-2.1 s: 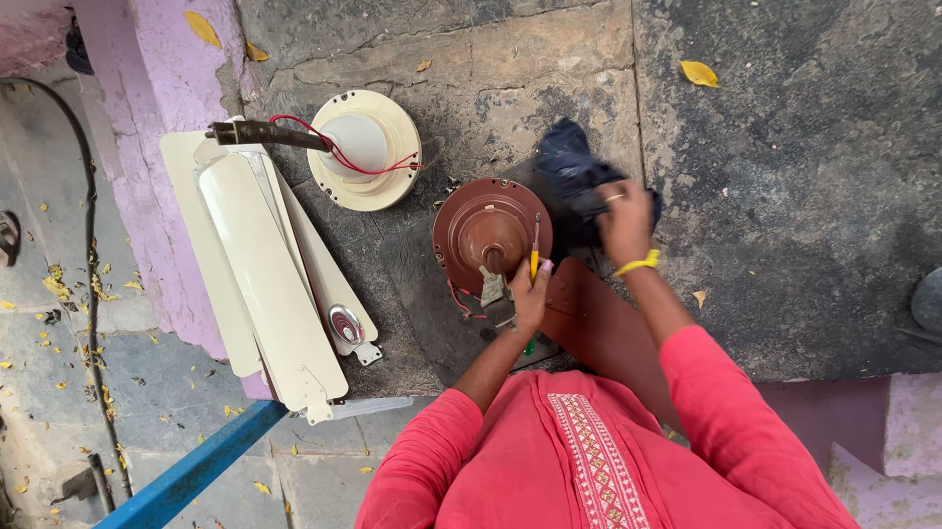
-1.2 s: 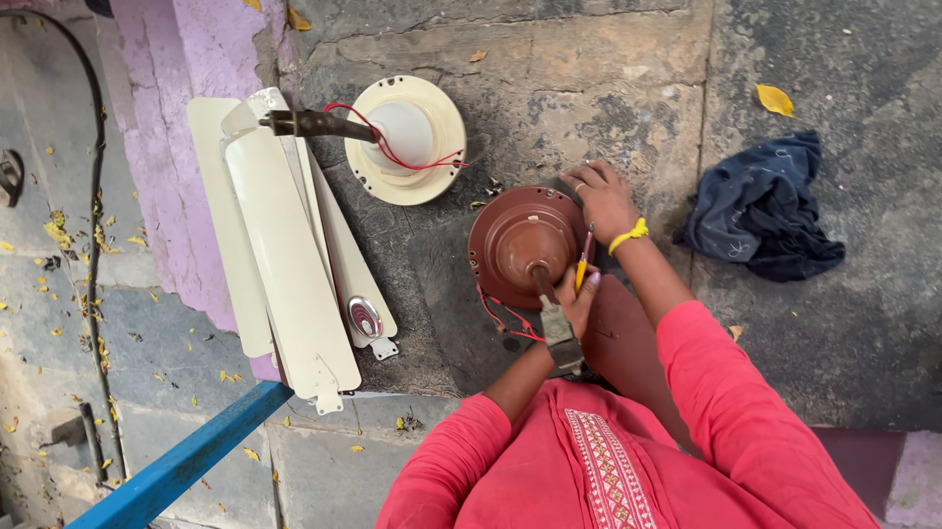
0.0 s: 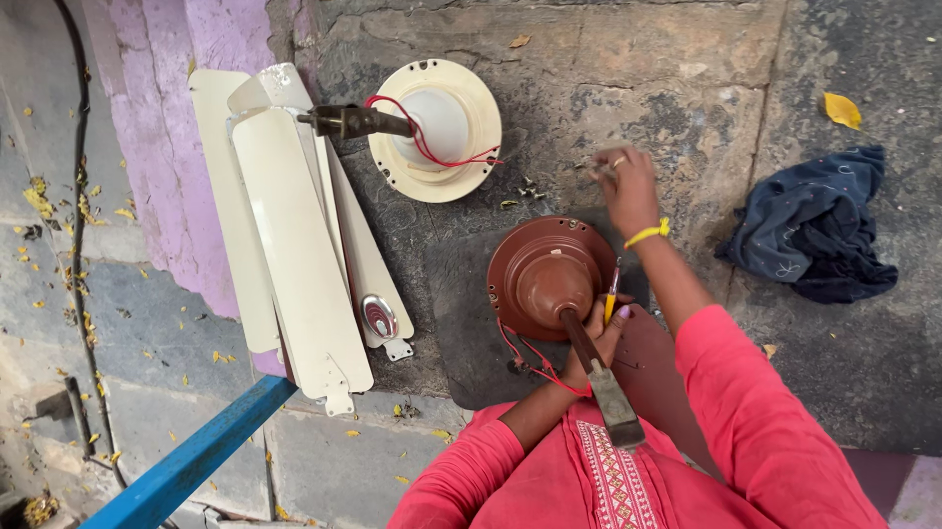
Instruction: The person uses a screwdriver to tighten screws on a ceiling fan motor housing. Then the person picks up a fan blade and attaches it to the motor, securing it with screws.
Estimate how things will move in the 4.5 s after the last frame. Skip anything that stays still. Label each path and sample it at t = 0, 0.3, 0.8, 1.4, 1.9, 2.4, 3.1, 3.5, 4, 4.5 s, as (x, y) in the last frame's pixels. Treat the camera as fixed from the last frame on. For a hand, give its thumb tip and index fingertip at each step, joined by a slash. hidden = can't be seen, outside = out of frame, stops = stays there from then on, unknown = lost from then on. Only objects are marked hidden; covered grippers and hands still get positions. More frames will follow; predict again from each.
yellow and green screwdriver: (609, 306) (613, 309) (618, 290) (611, 292) (631, 319) (628, 347) (631, 378) (644, 421) (645, 448) (649, 447)
small metal screw: hidden hidden hidden hidden hidden (672, 383) (693, 402) (711, 418) (710, 447) (696, 441)
left hand: (625, 310)/(628, 302) (627, 314)/(631, 305) (632, 292)/(633, 299) (624, 295)/(629, 297) (651, 332)/(649, 320) (647, 360)/(646, 348) (675, 386)/(674, 374) (696, 428)/(707, 419) (700, 459)/(709, 444) (684, 450)/(692, 443)
right hand: (595, 178)/(597, 162) (589, 167)/(593, 155) (544, 204)/(542, 199) (544, 194)/(548, 187) (657, 327)/(656, 321) (679, 363)/(671, 357) (703, 405)/(709, 399) (723, 429)/(734, 426) (706, 447)/(726, 454) (695, 441)/(707, 436)

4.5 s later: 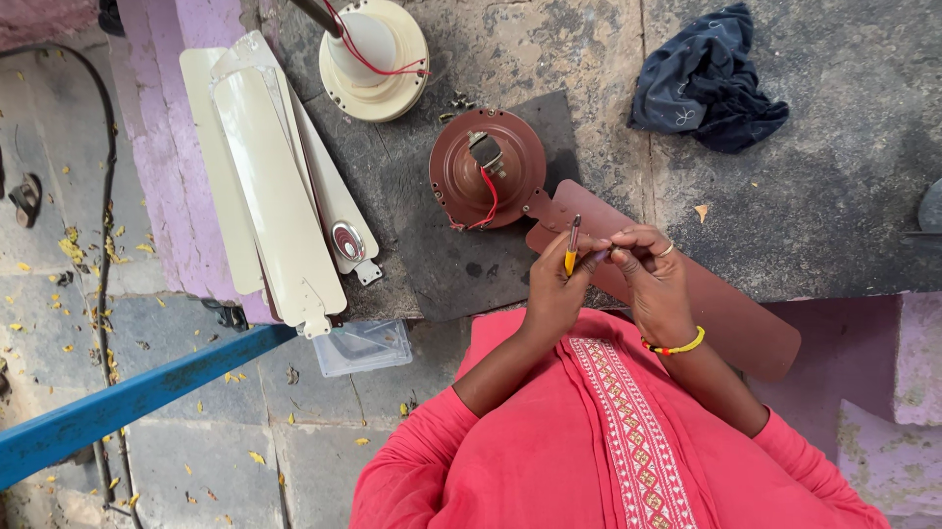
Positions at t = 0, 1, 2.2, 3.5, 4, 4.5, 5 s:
yellow and green screwdriver: (570, 260) (540, 206) (612, 199) (596, 193) stops
small metal screw: (609, 248) (580, 205) hidden hidden hidden hidden hidden
left hand: (599, 256)/(602, 243) (569, 198)/(567, 186) (541, 198)/(538, 195) (536, 189)/(533, 179) (524, 200)/(531, 177) (533, 191)/(533, 186) (531, 189)/(533, 185)
right hand: (614, 257)/(619, 244) (601, 209)/(604, 198) (608, 236)/(608, 235) (599, 227)/(600, 226) (607, 229)/(613, 212) (609, 227)/(618, 220) (618, 226)/(625, 213)

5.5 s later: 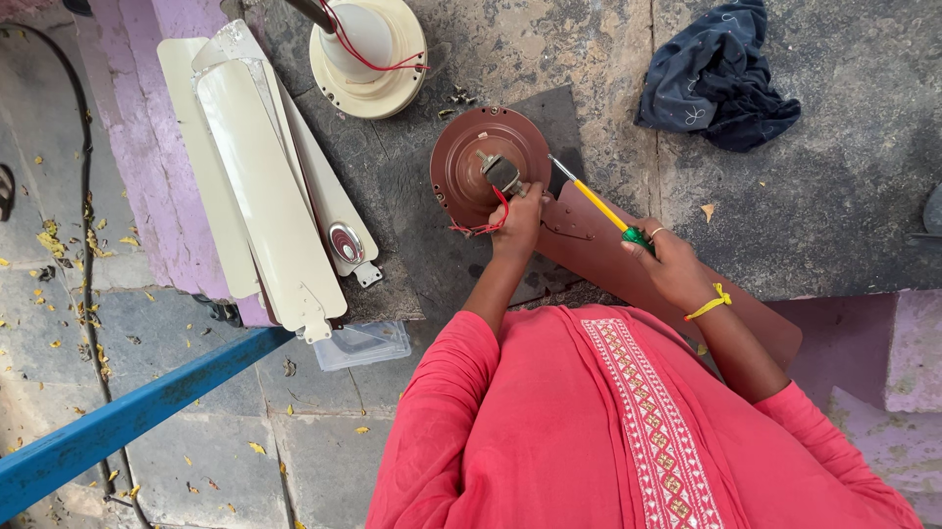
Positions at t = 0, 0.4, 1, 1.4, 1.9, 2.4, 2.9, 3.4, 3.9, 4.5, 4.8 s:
yellow and green screwdriver: (602, 207) (599, 208) (601, 213) (606, 210) (577, 158) (556, 171) (555, 184) (568, 193) (570, 200) (584, 201) (595, 197)
brown fan blade: (671, 281) (671, 281) (671, 281) (671, 281) (670, 277) (653, 285) (645, 294) (638, 306) (664, 272) (669, 279) (670, 271)
left hand: (539, 201)/(535, 197) (540, 198)/(535, 196) (537, 199)/(535, 193) (541, 210)/(534, 191) (541, 227)/(544, 188) (525, 218)/(534, 186) (514, 219)/(541, 201) (495, 210)/(533, 201) (501, 205)/(530, 187) (521, 221)/(542, 200) (533, 241)/(541, 225)
right hand: (625, 245)/(632, 227) (623, 247)/(629, 230) (625, 252)/(632, 238) (626, 248)/(630, 238) (588, 198)/(596, 185) (570, 207)/(575, 187) (568, 221)/(572, 191) (568, 232)/(578, 218) (576, 247)/(585, 233) (598, 252)/(606, 229) (626, 231)/(630, 217)

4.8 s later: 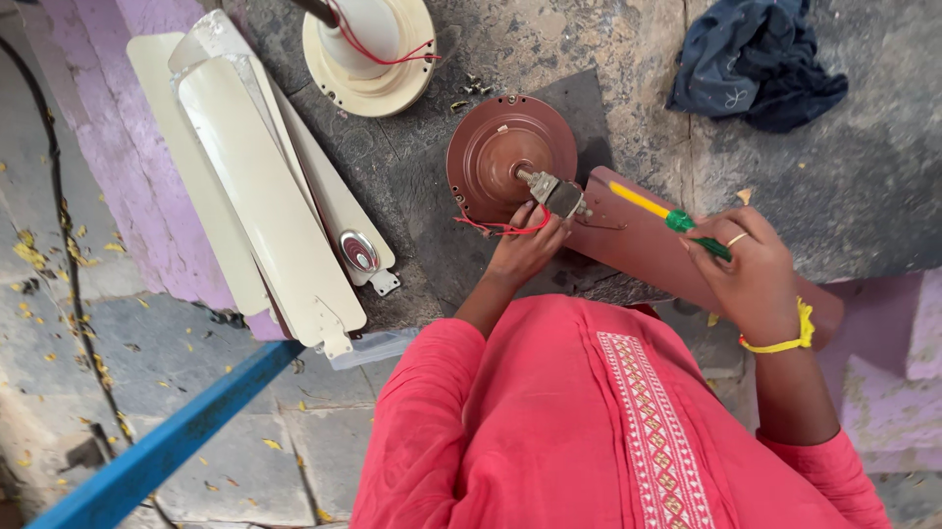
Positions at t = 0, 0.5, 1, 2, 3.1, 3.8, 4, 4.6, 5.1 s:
yellow and green screwdriver: (649, 206) (647, 197) (628, 198) (611, 190) (610, 201) (609, 204) (607, 206) (609, 207) (615, 199)
left hand: (557, 238)/(565, 220) (565, 226)/(584, 193) (573, 226)/(583, 194) (577, 225)/(583, 192) (595, 190)/(589, 170) (589, 191)/(581, 173) (588, 188)/(582, 170) (588, 190)/(581, 182) (587, 185)/(578, 184)
right hand: (686, 243)/(691, 228) (677, 217)/(686, 189) (650, 215)/(653, 188) (632, 206)/(636, 175) (620, 224)/(619, 191) (631, 231)/(620, 196) (611, 244)/(624, 200) (627, 240)/(626, 201) (633, 228)/(647, 191)

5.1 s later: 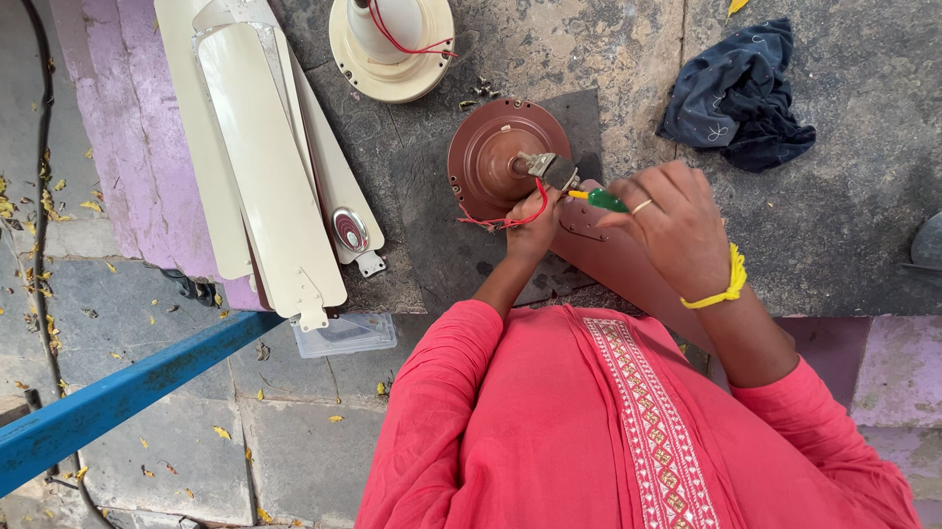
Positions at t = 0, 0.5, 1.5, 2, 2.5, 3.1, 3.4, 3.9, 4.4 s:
left hand: (563, 200)/(556, 199) (569, 205)/(557, 195) (566, 199)/(556, 192) (566, 204)/(558, 200) (568, 202)/(560, 196) (565, 203)/(558, 190) (560, 220)/(557, 192) (558, 239)/(559, 203) (558, 238)/(558, 200)
right hand: (601, 224)/(615, 191) (594, 237)/(608, 204) (595, 236)/(630, 206) (595, 236)/(622, 207) (597, 232)/(633, 207) (604, 216)/(623, 184) (639, 216)/(615, 190) (613, 219)/(604, 200) (606, 225)/(584, 199)

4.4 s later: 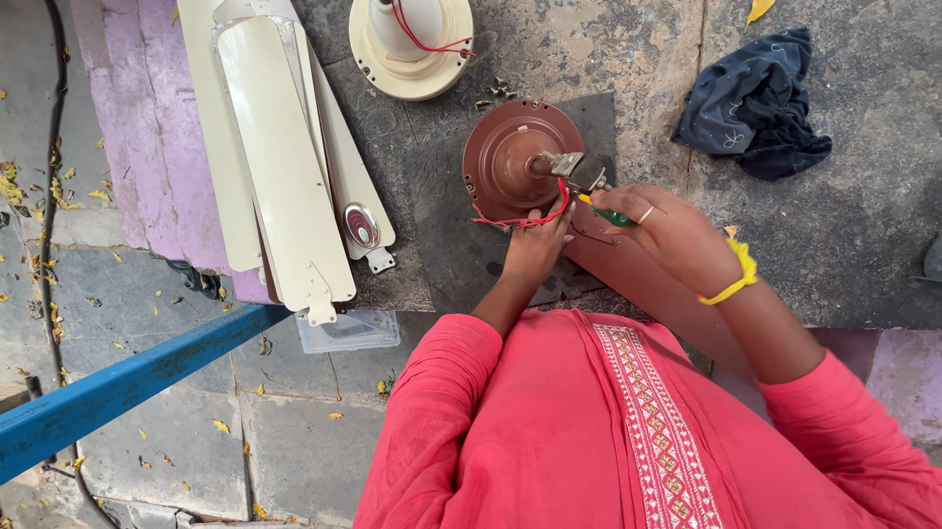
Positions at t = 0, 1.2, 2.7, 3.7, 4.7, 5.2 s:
yellow and green screwdriver: (596, 206) (622, 200) (593, 211) (610, 219) (591, 238) (593, 237)
left hand: (567, 240)/(568, 203) (568, 247)/(568, 209) (570, 247)/(572, 199) (572, 254)/(567, 217) (562, 256)/(555, 223) (561, 257)/(554, 224)
right hand: (618, 226)/(597, 199) (645, 218)/(665, 192) (626, 229)/(597, 209) (633, 239)/(629, 216) (617, 257)/(613, 238) (619, 253)/(615, 234)

